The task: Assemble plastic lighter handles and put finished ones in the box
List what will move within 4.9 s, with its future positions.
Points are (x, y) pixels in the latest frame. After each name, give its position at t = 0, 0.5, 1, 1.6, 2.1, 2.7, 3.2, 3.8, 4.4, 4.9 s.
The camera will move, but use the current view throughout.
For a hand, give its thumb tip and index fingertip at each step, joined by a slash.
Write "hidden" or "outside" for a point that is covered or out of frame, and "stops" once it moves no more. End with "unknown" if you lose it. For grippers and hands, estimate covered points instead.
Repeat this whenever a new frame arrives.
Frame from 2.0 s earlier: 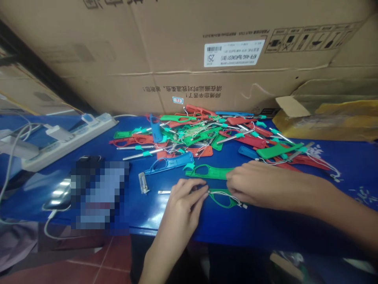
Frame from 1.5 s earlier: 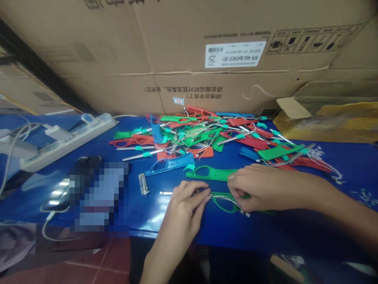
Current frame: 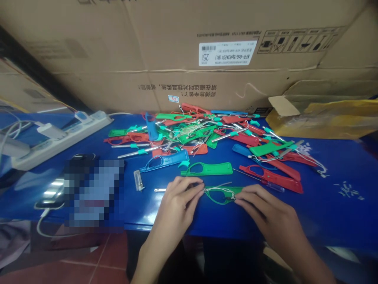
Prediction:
left hand: (202, 192)/(213, 187) (200, 194)/(212, 181) (212, 191)/(220, 191) (216, 195)/(219, 191) stops
right hand: (243, 199)/(234, 199) (242, 199)/(232, 196) (248, 201)/(233, 197) (239, 202)/(228, 190) (236, 203)/(228, 193) (238, 204)/(226, 192) (234, 205)/(227, 193) (235, 202)/(226, 193) (236, 202)/(225, 191) (231, 202)/(227, 189)

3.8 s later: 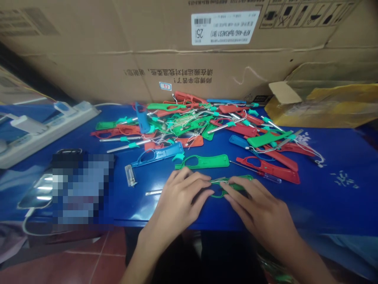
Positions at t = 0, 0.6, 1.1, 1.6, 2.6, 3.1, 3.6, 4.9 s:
left hand: (213, 190)/(214, 188) (212, 191)/(213, 188) (213, 190)/(214, 187) (214, 191)/(215, 188) (212, 191)/(212, 181) (240, 152)/(236, 145) (268, 139)/(264, 133) (157, 108)/(160, 107)
right hand: (231, 195)/(222, 186) (232, 195)/(221, 185) (227, 196)/(223, 182) (226, 191)/(224, 185) (230, 199)/(227, 182) (238, 198)/(239, 182) (238, 196)/(239, 181) (250, 197)/(241, 191)

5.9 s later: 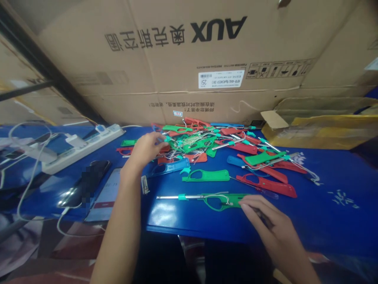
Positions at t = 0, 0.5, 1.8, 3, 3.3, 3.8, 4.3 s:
small teal plastic trigger: hidden (218, 204) (217, 201) (221, 197) (220, 197) stops
left hand: (167, 143)/(165, 142) (217, 202)/(217, 203) (211, 194)/(208, 198) (214, 192)/(215, 194) (212, 193)/(213, 195) (212, 194)/(215, 190) (210, 202)/(214, 195)
right hand: (242, 207)/(239, 207) (236, 211)/(230, 203) (236, 213)/(227, 203) (234, 209)/(230, 199) (229, 212)/(223, 193) (236, 203)/(221, 198) (234, 205)/(219, 198)

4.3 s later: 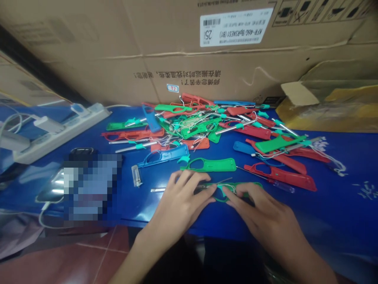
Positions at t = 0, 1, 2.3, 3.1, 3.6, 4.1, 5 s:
clear lighter fuel tank: hidden hidden hidden (212, 128) (218, 137) (222, 136) (225, 137)
left hand: (214, 197)/(218, 188) (215, 199)/(219, 188) (190, 128)/(188, 121) (209, 132)/(212, 133) (214, 141)/(217, 141) (221, 141)/(223, 136) (227, 144)/(228, 141)
right hand: (242, 201)/(224, 192) (236, 201)/(222, 193) (235, 203)/(233, 188) unknown

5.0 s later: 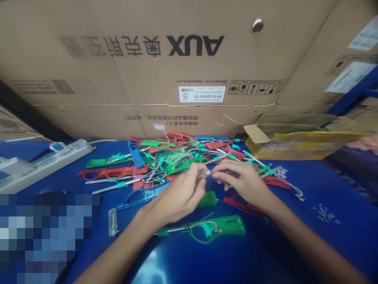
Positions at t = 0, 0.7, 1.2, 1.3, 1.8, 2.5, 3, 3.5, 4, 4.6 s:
clear lighter fuel tank: (203, 175) (206, 173) (212, 179) (212, 177) (213, 177) (213, 179) (213, 183) (211, 178) (233, 201) (230, 264)
left hand: (205, 181)/(206, 178) (209, 177)/(214, 170) (216, 183)/(216, 178) (215, 182)/(215, 177) (215, 182)/(216, 177) (215, 183)/(217, 178) (215, 186)/(215, 181) (213, 183)/(217, 176) (217, 184)/(221, 182) (207, 185)/(208, 187)
right hand: (214, 175)/(213, 178) (223, 162)/(220, 166) (222, 168)/(217, 171) (221, 170)/(218, 172) (222, 172)/(222, 179) (223, 176)/(223, 182) (222, 182)/(223, 189) (226, 178)/(221, 179) (225, 197)/(219, 201) (235, 264)/(237, 254)

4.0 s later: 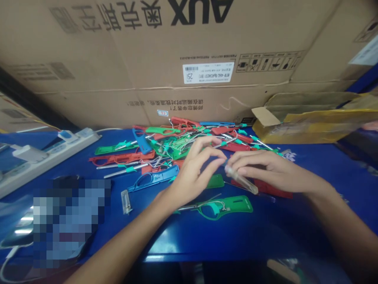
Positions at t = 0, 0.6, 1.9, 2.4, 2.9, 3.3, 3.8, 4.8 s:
clear lighter fuel tank: (242, 181) (238, 237) (234, 199) (231, 180) (234, 184) (230, 185) stops
left hand: (225, 164)/(229, 162) (215, 167)/(215, 170) (205, 190)/(206, 197) (212, 187)/(211, 192) (211, 193)/(209, 198) (210, 193)/(211, 196) stops
right hand: (234, 177)/(227, 181) (243, 237)/(244, 229) (239, 209)/(231, 202) (232, 186)/(229, 184) (233, 188)/(233, 187) (231, 190)/(231, 189) stops

